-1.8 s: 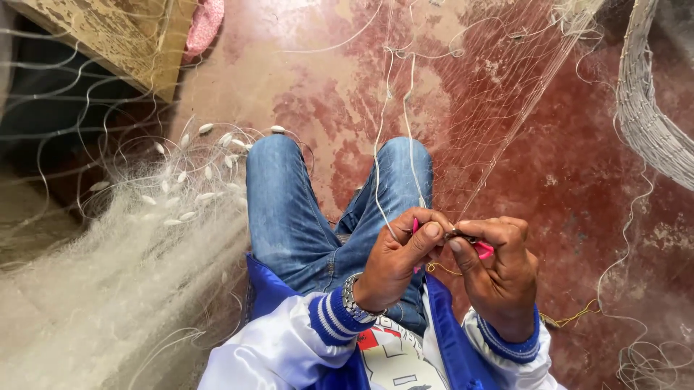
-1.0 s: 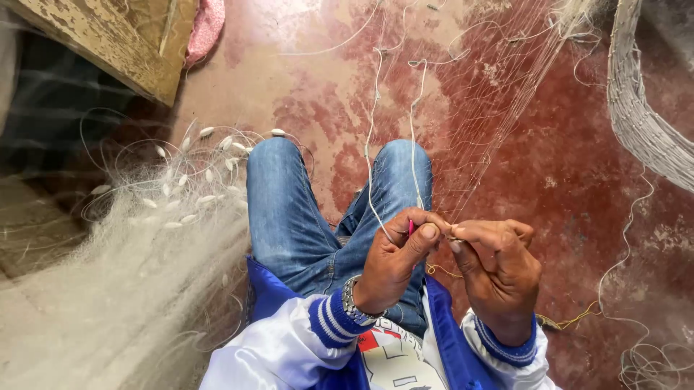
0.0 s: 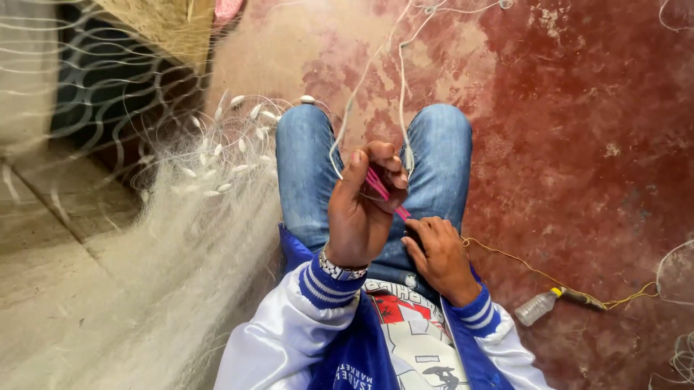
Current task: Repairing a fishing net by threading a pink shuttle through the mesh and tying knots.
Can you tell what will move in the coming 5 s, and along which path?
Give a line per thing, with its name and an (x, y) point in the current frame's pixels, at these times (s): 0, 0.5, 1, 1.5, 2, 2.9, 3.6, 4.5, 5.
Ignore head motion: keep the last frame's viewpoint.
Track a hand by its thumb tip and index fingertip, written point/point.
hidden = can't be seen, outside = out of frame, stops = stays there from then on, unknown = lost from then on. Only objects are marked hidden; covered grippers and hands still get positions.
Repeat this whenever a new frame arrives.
pink netting shuttle: (378, 185) (405, 210) (443, 223) (526, 227) (530, 249) (505, 215) (478, 203) (479, 212) (495, 218)
pink-handled scissors: (403, 214) (450, 262) stops
white weighted cord of the fishing net: (335, 165) (359, 186) (345, 183) (379, 187) (391, 176) (391, 186) (398, 192) (399, 190) (404, 189)
left hand: (356, 154)/(386, 148) (383, 172)/(414, 171) (364, 171)/(389, 177) (402, 175)/(417, 187) (411, 175)/(421, 178) (441, 199)/(418, 192) (465, 224)/(431, 207) (456, 213)/(421, 207) (457, 213)/(426, 206)
right hand: (403, 238)/(407, 222) (413, 241)/(424, 216) (425, 241)/(420, 233) (523, 236)/(512, 237) (519, 260)/(515, 262) (512, 232)/(510, 217) (483, 228)/(497, 216) (490, 221)/(477, 206) (490, 219)/(490, 225)

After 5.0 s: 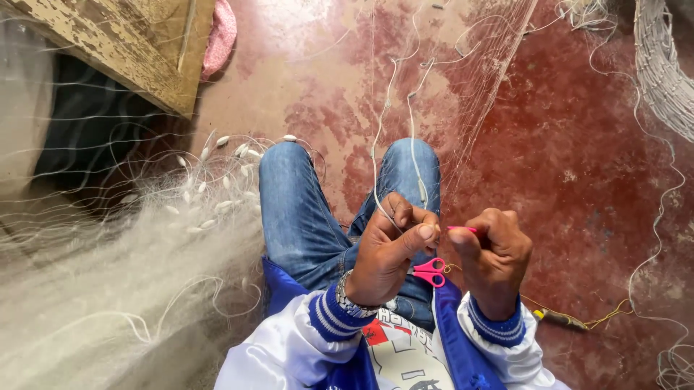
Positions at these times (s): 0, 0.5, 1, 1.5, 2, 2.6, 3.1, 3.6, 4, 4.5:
pink netting shuttle: (463, 230) (607, 246) (594, 234) (489, 259) (509, 244) (495, 234) (456, 215) (429, 234) (448, 276) (519, 264)
left hand: (429, 227)/(401, 223) (418, 223)/(395, 215) (421, 229)/(396, 219) (431, 241)/(399, 228) (414, 217)/(394, 216) (419, 222)/(395, 217) (422, 223)/(392, 221) (431, 234)/(400, 228) (425, 229)/(396, 219) (424, 227)/(398, 219)
right hand: (457, 230)/(460, 237) (614, 266)/(577, 234) (560, 223)/(566, 220) (443, 244)/(446, 224) (465, 222)/(460, 220) (451, 226)/(446, 223) (463, 222)/(451, 203) (422, 246)/(422, 226) (452, 277)/(437, 272) (510, 284)/(533, 239)

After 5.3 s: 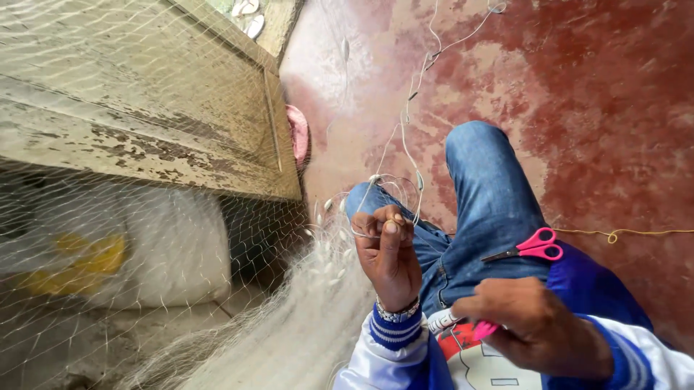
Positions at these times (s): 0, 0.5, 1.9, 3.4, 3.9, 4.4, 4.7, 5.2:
pink netting shuttle: (487, 328) (445, 328) (615, 337) (484, 312) (534, 332) (575, 314) (517, 208) (429, 188)
white weighted cord of the fishing net: (359, 230) (375, 240) (394, 242) (392, 241) (395, 240) (396, 241) (376, 244) (383, 257)
left hand: (394, 225)/(376, 230) (400, 237)/(396, 241) (432, 244)/(410, 244) (430, 243)/(409, 243) (439, 242)/(413, 243) (438, 240)/(415, 243) (408, 241)/(394, 242) (428, 253)/(411, 255)
right hand: (477, 332)/(455, 315) (451, 338)/(423, 318) (588, 325)/(588, 310) (491, 324)/(474, 313) (520, 347)/(514, 351) (544, 330)/(539, 337) (513, 230)/(502, 213) (441, 202)/(444, 173)

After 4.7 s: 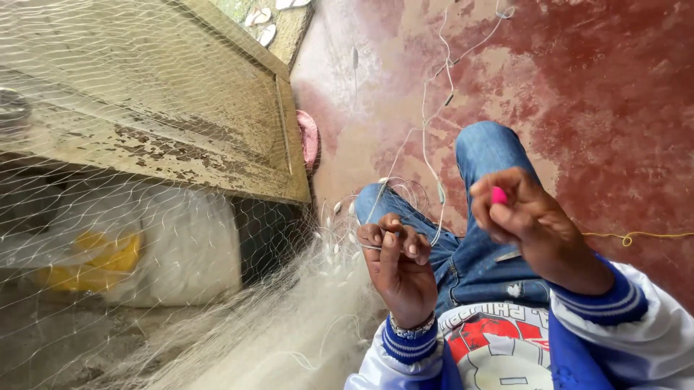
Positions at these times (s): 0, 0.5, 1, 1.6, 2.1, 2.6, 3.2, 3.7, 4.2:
pink netting shuttle: (499, 196) (403, 185) (410, 179) (643, 371) (426, 213) (436, 215) (520, 210) (418, 320) (425, 214)
white weighted cord of the fishing net: (362, 243) (369, 255) (374, 248) (360, 223) (368, 225) (374, 229) (361, 232) (371, 230) (368, 232)
left hand: (393, 238)/(381, 240) (412, 248)/(396, 251) (419, 237)/(401, 246) (393, 225)/(374, 222) (403, 233)/(385, 225) (411, 228)/(390, 232) (393, 233)/(377, 230) (403, 242)/(391, 232) (404, 238)/(381, 239)
right hand: (498, 219)/(484, 203) (417, 197)/(414, 169) (413, 195)/(402, 174) (613, 363)/(602, 371) (429, 226)/(423, 213) (430, 225)/(414, 191) (508, 219)/(501, 208) (433, 315)/(422, 310) (437, 214)/(426, 208)

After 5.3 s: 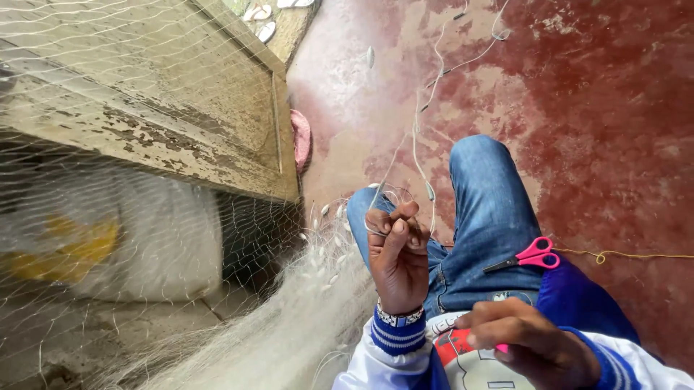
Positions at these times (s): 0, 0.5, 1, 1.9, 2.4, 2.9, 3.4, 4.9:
pink netting shuttle: (502, 348) (498, 343) (477, 315) (630, 266) (607, 333) (413, 231) (394, 247) (394, 219)
white weighted cord of the fishing net: (369, 227) (352, 230) (341, 227) (345, 225) (331, 233) (340, 239) (363, 240) (348, 242)
left hand: (400, 227)/(385, 230) (400, 224)/(375, 231) (368, 217)/(360, 232) (378, 228)/(364, 230) (368, 219)/(351, 224) (363, 229)/(354, 229) (408, 244)/(387, 232) (373, 230)/(365, 238)
right hand: (497, 355)/(473, 348) (490, 353)/(470, 353) (441, 318)/(443, 323) (547, 251)/(546, 247) (572, 333)/(532, 348) (428, 237)/(417, 223) (403, 250)/(393, 234) (409, 215)/(402, 203)

